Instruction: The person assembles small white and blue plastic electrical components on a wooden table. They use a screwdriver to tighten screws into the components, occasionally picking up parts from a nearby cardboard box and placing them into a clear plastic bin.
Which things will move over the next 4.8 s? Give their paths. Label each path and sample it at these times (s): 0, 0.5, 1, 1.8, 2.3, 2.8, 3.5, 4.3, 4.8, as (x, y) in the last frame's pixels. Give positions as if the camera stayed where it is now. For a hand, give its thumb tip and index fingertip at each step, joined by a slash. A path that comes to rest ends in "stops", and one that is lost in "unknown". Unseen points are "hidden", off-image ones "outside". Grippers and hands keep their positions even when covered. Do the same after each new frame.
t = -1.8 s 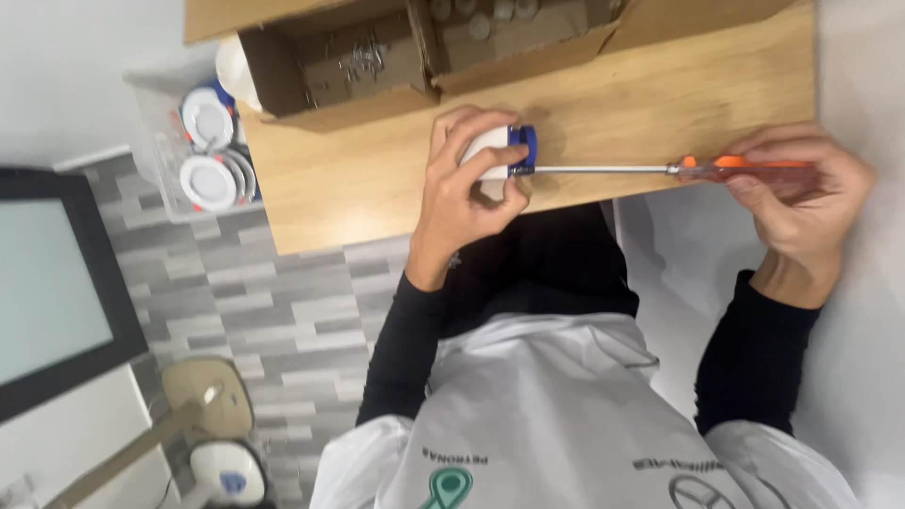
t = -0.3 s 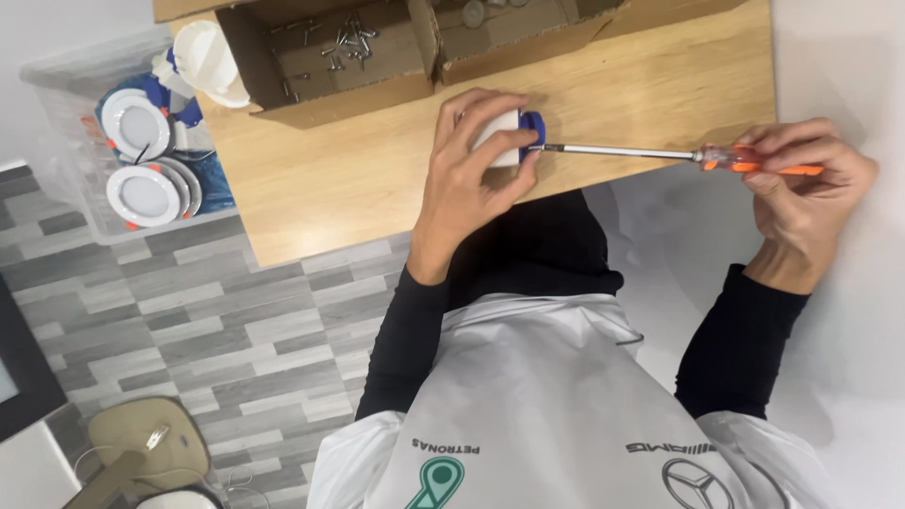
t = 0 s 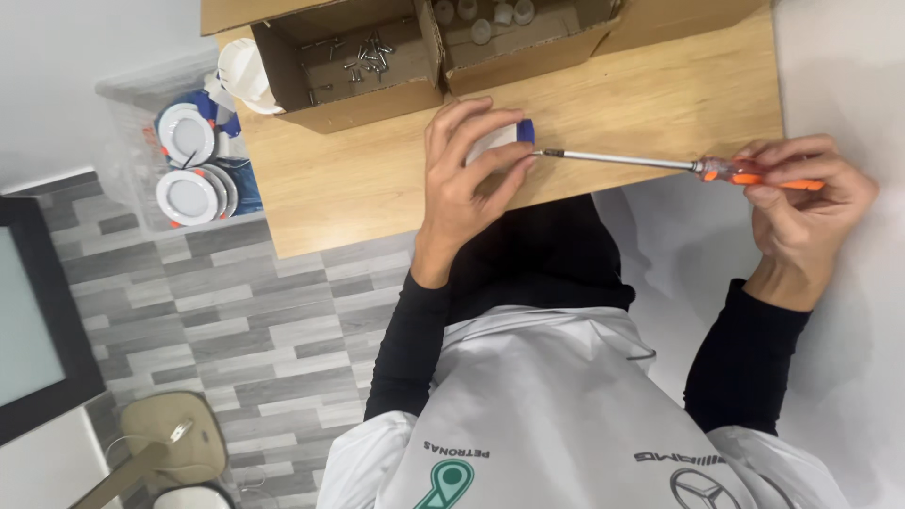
orange-handled screwdriver: (693, 165) (704, 146) (683, 153) (673, 170) (666, 165) (663, 163) (655, 168) stops
left hand: (535, 154)/(530, 149) (411, 93)/(402, 105) (538, 169)/(513, 122) (528, 168)/(522, 147) (529, 165)/(528, 153) (530, 164)/(529, 154) (530, 163)/(528, 153) (525, 162)/(528, 152) (521, 164)/(528, 154)
right hand: (753, 188)/(769, 179) (780, 172)/(784, 167) (766, 160)/(771, 149) (764, 161)/(761, 157) (754, 156)/(751, 150) (751, 150)/(744, 148) (711, 176)/(727, 157) (694, 187)/(712, 174) (696, 179)/(716, 164)

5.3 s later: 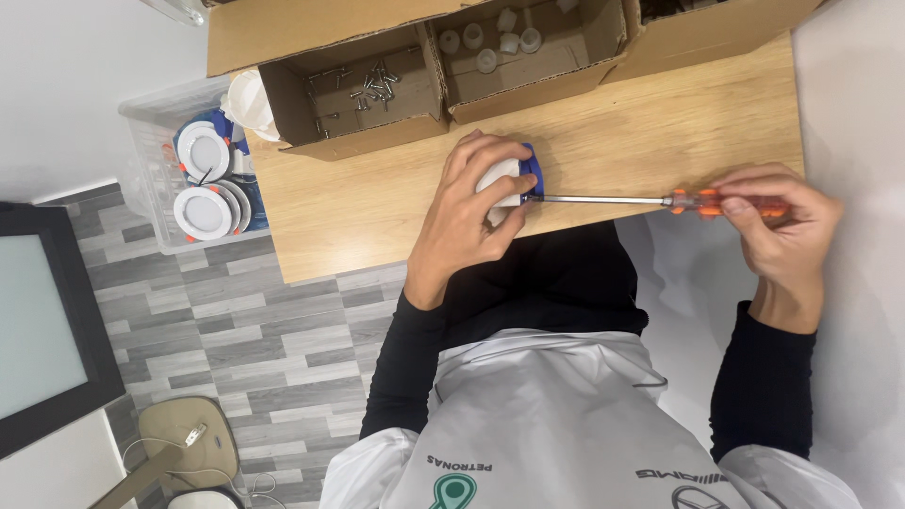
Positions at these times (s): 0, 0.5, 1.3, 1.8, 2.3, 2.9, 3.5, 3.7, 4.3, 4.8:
orange-handled screwdriver: (662, 201) (660, 201) (662, 197) (664, 193) (666, 198) (680, 201) (692, 167) (682, 159) (644, 157) (643, 160)
blue socket with hinged lid and black back: (532, 170) (531, 169) (530, 174) (532, 175) (532, 177) (532, 179) (538, 189) (538, 189) (532, 191) (512, 198)
white square socket housing: (501, 184) (501, 183) (502, 184) (503, 185) (503, 185) (503, 185) (503, 190) (503, 190) (506, 192) (515, 203)
left hand: (525, 197)/(531, 188) (529, 199)/(531, 186) (519, 199)/(525, 189) (517, 199)/(525, 191) (521, 198)/(524, 192) (537, 196)/(528, 193) (398, 124)/(384, 148) (393, 131)/(376, 169) (552, 216)/(544, 162) (536, 229)/(528, 155)
right hand: (725, 194)/(726, 194) (726, 174)/(715, 191) (734, 169)/(718, 180) (712, 203)/(738, 180) (722, 207)/(732, 197) (728, 225)/(754, 228) (732, 188)/(755, 186) (716, 179)/(742, 164) (682, 167)/(699, 149) (684, 164)/(716, 137)

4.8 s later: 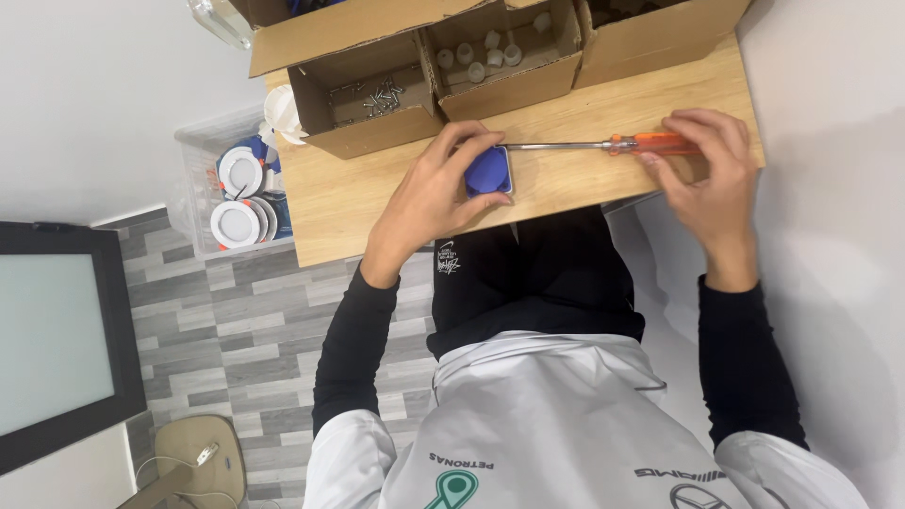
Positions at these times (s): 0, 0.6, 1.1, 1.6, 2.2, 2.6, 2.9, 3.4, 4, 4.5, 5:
orange-handled screwdriver: (605, 144) (623, 135) (623, 135) (623, 135) (600, 139) outside outside outside outside outside outside
blue socket with hinged lid and black back: (486, 170) (499, 182) (544, 173) (263, 66) outside outside outside outside outside outside outside
left hand: (511, 202)/(501, 137) (522, 221)/(519, 162) (569, 213)/(563, 157) (290, 209)/(143, 63) outside outside outside outside outside outside outside
right hand: (644, 149)/(667, 123) (533, 158)/(521, 126) (568, 142)/(567, 139) outside (568, 145)/(568, 137) outside outside outside outside outside outside

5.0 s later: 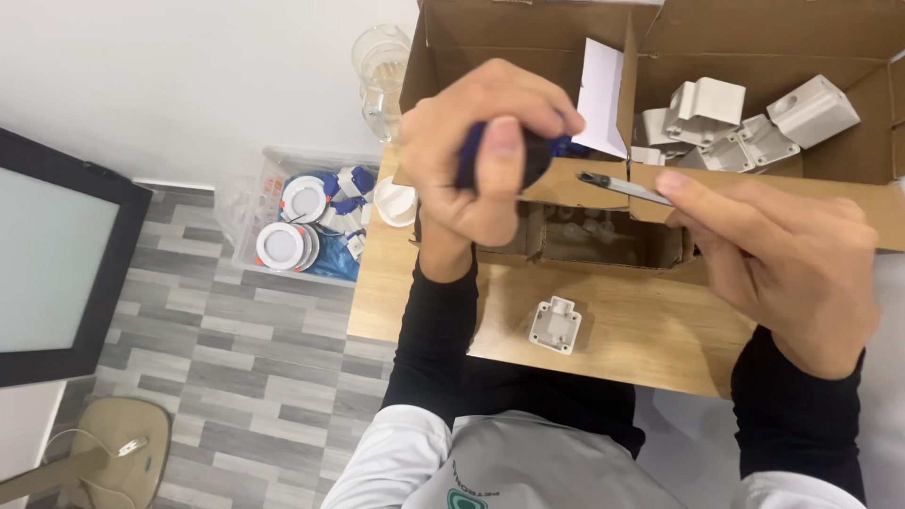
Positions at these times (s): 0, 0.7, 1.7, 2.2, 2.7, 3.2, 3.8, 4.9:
orange-handled screwdriver: (679, 202) (712, 220) (705, 196) (736, 203) (740, 211) (698, 198) (748, 202) (702, 202)
blue socket with hinged lid and black back: (509, 156) (571, 167) (564, 143) (554, 153) (582, 153) (568, 137) (567, 146) (577, 148)
left hand: (512, 119)/(555, 133) (567, 124)/(611, 147) (564, 102)/(599, 122) (532, 108)/(585, 119) (561, 101)/(611, 123) (559, 89)/(596, 111) (542, 113)/(592, 102) (573, 105)/(605, 126)
right hand: (705, 187)/(669, 179) (701, 189)/(650, 204) (685, 171)/(638, 177) (705, 169)/(676, 177) (715, 172)/(655, 190) (684, 170)/(634, 178) (735, 172)/(702, 168) (667, 181)/(641, 176)

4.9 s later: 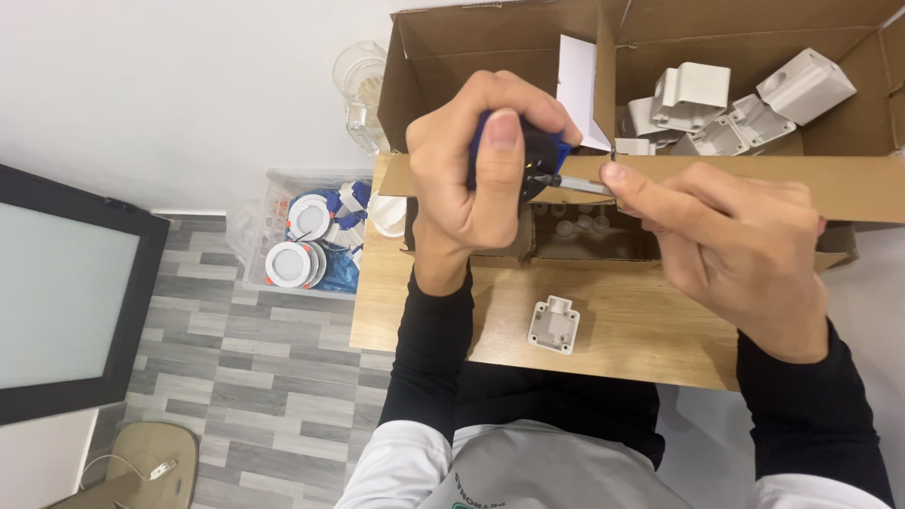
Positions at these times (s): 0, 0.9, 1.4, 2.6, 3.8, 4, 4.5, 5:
orange-handled screwdriver: (658, 198) (703, 185) (647, 182) (709, 188) (839, 93) (725, 196) (696, 188) (731, 172)
blue socket with hinged lid and black back: (523, 156) (545, 163) (524, 150) (611, 129) (621, 136) (610, 128) (600, 127) (594, 127)
left hand: (508, 114)/(553, 130) (522, 116)/(575, 131) (511, 112)/(556, 121) (619, 165)/(652, 65) (582, 113)/(700, 67) (565, 95)/(676, 39) (553, 88)/(662, 41) (554, 77)/(668, 53)
right hand: (642, 177)/(612, 174) (727, 154)/(648, 165) (669, 159)/(621, 153) (605, 181)/(670, 102) (797, 115)/(707, 107) (663, 192)/(677, 107) (597, 191)/(639, 115) (662, 191)/(663, 108)

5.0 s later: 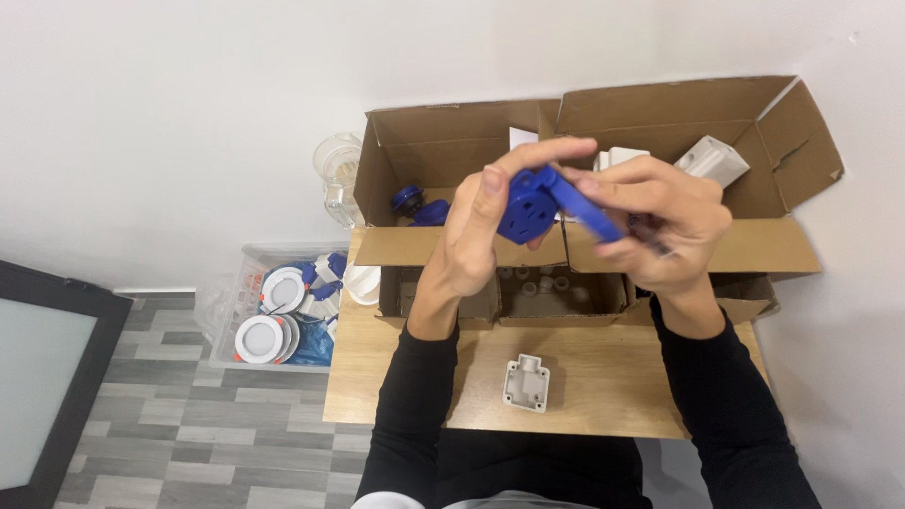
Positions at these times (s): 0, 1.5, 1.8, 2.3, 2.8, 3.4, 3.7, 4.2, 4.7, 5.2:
orange-handled screwdriver: (651, 238) (611, 255) (617, 256) (636, 240) (626, 247) (636, 243) (619, 247) (619, 248) (570, 343) (548, 368)
blue socket with hinged lid and black back: (537, 205) (548, 204) (552, 204) (550, 189) (545, 198) (542, 193) (550, 202) (555, 196) (434, 154) (437, 208)
left hand: (498, 171)/(587, 150) (528, 192)/(587, 135) (539, 207)/(586, 134) (560, 216)/(565, 128) (578, 251)/(524, 182) (556, 228)/(547, 145) (565, 238)/(550, 172) (567, 225)/(563, 154) (469, 163)/(433, 128) (451, 145)/(421, 121)
right hand: (599, 255)/(592, 189) (537, 244)/(575, 200) (544, 235)/(579, 197) (558, 236)/(583, 181) (565, 212)/(568, 188) (569, 239)/(601, 171) (559, 233)/(582, 173) (574, 207)/(570, 205) (518, 373)/(504, 338) (540, 380)/(519, 376)

